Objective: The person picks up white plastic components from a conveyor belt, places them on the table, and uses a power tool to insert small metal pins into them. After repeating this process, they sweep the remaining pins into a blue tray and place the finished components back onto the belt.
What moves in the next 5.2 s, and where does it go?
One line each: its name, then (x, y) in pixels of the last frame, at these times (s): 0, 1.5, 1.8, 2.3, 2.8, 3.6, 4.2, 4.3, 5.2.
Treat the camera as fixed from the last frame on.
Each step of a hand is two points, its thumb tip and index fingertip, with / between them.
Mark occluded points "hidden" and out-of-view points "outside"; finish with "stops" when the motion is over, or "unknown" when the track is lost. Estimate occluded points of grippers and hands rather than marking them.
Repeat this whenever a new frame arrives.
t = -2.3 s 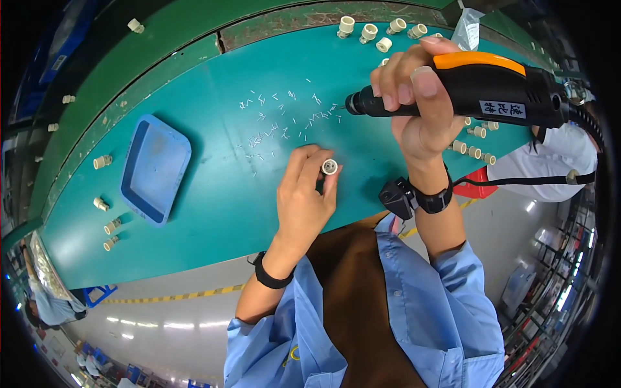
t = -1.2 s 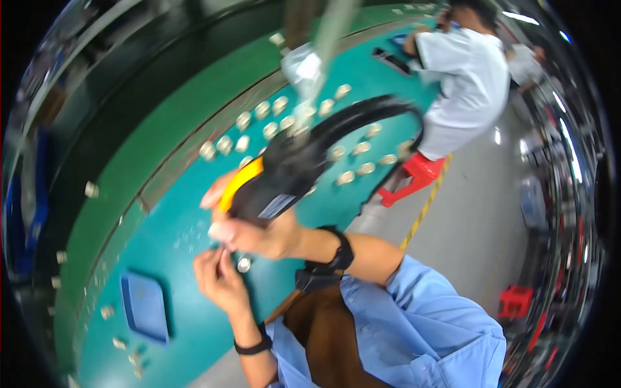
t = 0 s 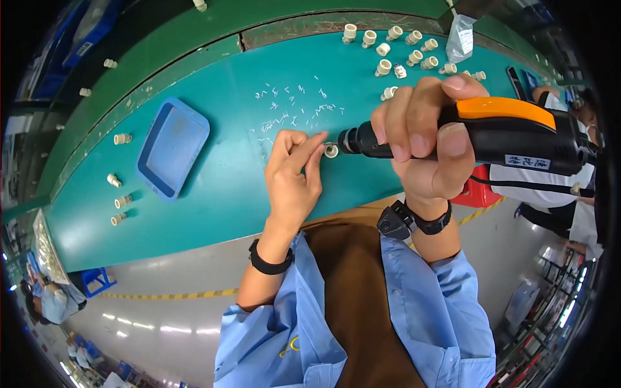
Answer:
black and orange electric screwdriver: (480, 136) (459, 131) (449, 124) (439, 112) (457, 153) (453, 155) (455, 154) (451, 150) (435, 150)
left hand: (317, 148)/(322, 135) (335, 155)/(323, 163) unknown
right hand: (463, 144)/(447, 67) (389, 135)/(392, 73) (374, 131)/(377, 81) (356, 121)/(364, 87) (438, 158)/(434, 93) (428, 160)/(419, 97) (444, 165)/(445, 98) (429, 161)/(432, 94) (378, 162)/(384, 125)

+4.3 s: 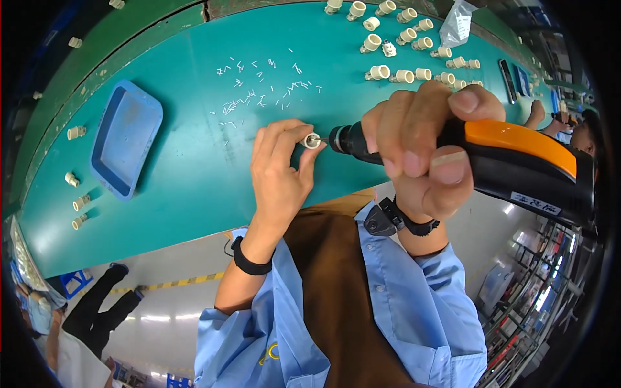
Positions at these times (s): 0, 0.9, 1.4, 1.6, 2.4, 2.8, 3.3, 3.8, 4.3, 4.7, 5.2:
black and orange electric screwdriver: (480, 158) (457, 154) (551, 208) (541, 200) (522, 173) (525, 170) (537, 183) (529, 147) (462, 73) (479, 83) (509, 149)
white plastic socket component: (311, 141) (313, 137) (309, 137) (313, 136) outside outside outside hidden hidden hidden hidden
white plastic socket component: hidden hidden outside outside outside outside (319, 114) (316, 140) (324, 140) stops
left hand: (315, 145)/(308, 130) (313, 141)/(308, 129) (315, 141)/(308, 129) (313, 142)/(309, 125) outside outside (328, 120)/(328, 93) (321, 142)/(316, 133) (328, 143)/(321, 131) (324, 152)/(307, 118) (313, 134)/(314, 121)
right hand: (445, 167)/(465, 78) (375, 162)/(386, 111) (563, 262)/(590, 196) (530, 220)/(537, 165) (502, 188)/(504, 157) (509, 187)/(506, 159) (522, 199)/(516, 149) (508, 156)/(493, 70) (405, 51)/(405, 18) (453, 63)/(448, 21) (524, 157)/(527, 85)

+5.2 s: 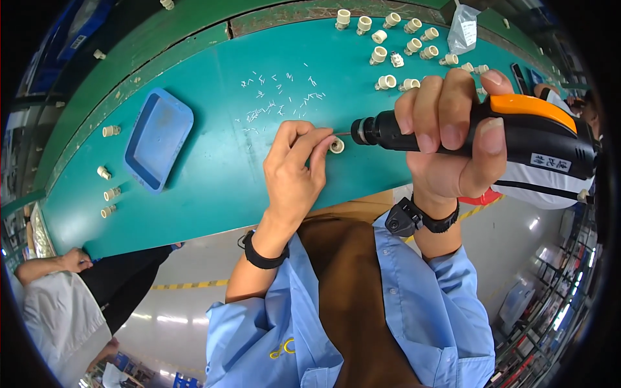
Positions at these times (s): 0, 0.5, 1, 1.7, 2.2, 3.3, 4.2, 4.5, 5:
black and orange electric screwdriver: (485, 134) (487, 150) (480, 155) (500, 186) (510, 164) (467, 128) (448, 121) (440, 120) (433, 117)
left hand: (326, 140)/(326, 129) (324, 142)/(327, 135) (329, 144)/(328, 140) (338, 157)/(338, 151) (325, 163)/(325, 158) (342, 158)/(341, 153) stops
right hand: (504, 142)/(493, 69) (509, 178)/(512, 98) (486, 184)/(489, 101) (490, 185)/(483, 83) (499, 163)/(503, 94) (411, 129)/(405, 52) (414, 129)/(399, 49) (391, 132)/(389, 58) (363, 130)/(369, 78)

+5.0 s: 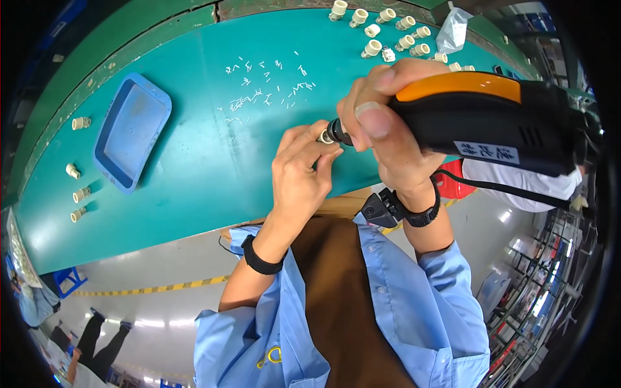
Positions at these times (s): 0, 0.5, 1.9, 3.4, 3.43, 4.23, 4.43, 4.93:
black and orange electric screwdriver: (456, 116) (544, 174) hidden (465, 145) (466, 145) (547, 213) (539, 200) (538, 191)
white plastic socket component: (326, 136) (326, 138) (326, 138) (328, 140) (328, 139) outside outside hidden
left hand: (330, 152)/(332, 146) (323, 158)/(326, 151) (301, 148)/(318, 179) (325, 145)/(322, 132) (325, 146)/(322, 132) (301, 1)/outside outside outside
right hand: (382, 124)/(393, 70) (509, 170)/(518, 120) unknown

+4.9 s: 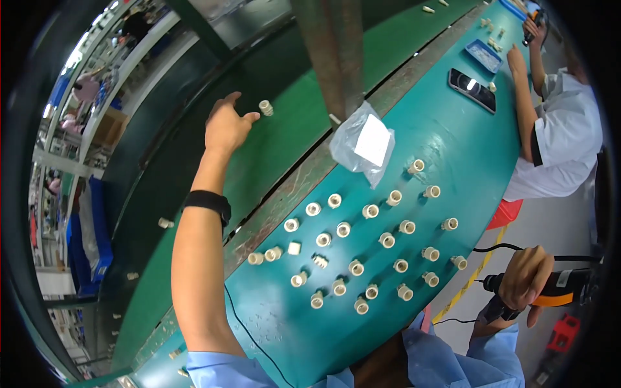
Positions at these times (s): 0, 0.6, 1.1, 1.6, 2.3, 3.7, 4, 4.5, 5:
black and orange electric screwdriver: (543, 286) (550, 298) (535, 313) (489, 335) (478, 354) (538, 300) (541, 307) (486, 342) (460, 377)
white plastic socket component: (266, 108) (266, 106) (192, 274) (173, 387) (181, 361) hidden hidden (181, 364) (181, 364)
white plastic socket component: hidden hidden (235, 142) (235, 142) (235, 142) (267, 106) (220, 141) outside (205, 387)
left hand: (252, 116)/(235, 96) (266, 110)/(266, 105) (199, 286)/(191, 270) (176, 383)/(172, 382) (185, 359)/(174, 355) (270, 112)/(269, 102) (221, 142)/(221, 131) outside (213, 378)/(202, 374)
right hand: (525, 328)/(530, 299) (526, 338)/(530, 309) (524, 342)/(524, 312) (488, 351)/(484, 314) (470, 369)/(469, 330) (516, 340)/(525, 308) (519, 345)/(524, 316) (488, 367)/(484, 332) outside/(459, 362)

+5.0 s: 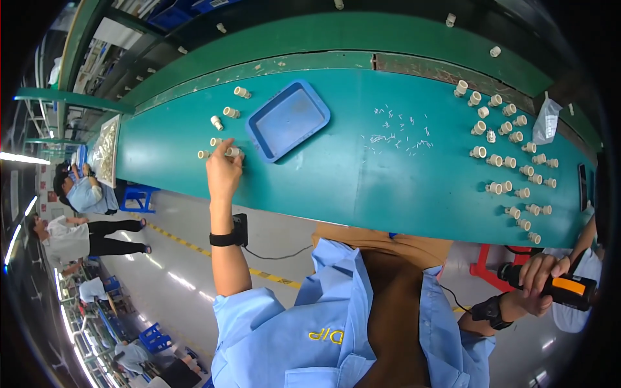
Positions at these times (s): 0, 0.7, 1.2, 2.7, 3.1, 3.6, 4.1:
black and orange electric screwdriver: (551, 284) (563, 282) (567, 279) (536, 192) (515, 154) (506, 147) (510, 154)
white plastic socket component: (450, 19) (450, 19) hidden (424, 189) stops
left hand: (241, 156)/(233, 143) (415, 16)/(400, 7) (459, 30)/(460, 23) (421, 199)/(429, 179) (410, 200)/(408, 162) (419, 162)/(421, 145) (426, 160)/(427, 148)
right hand: (542, 305)/(554, 270) (546, 305)/(558, 274) (551, 304)/(561, 272) (532, 193)/(539, 148) (507, 150)/(510, 115) (495, 142)/(499, 112) (506, 148)/(513, 116)

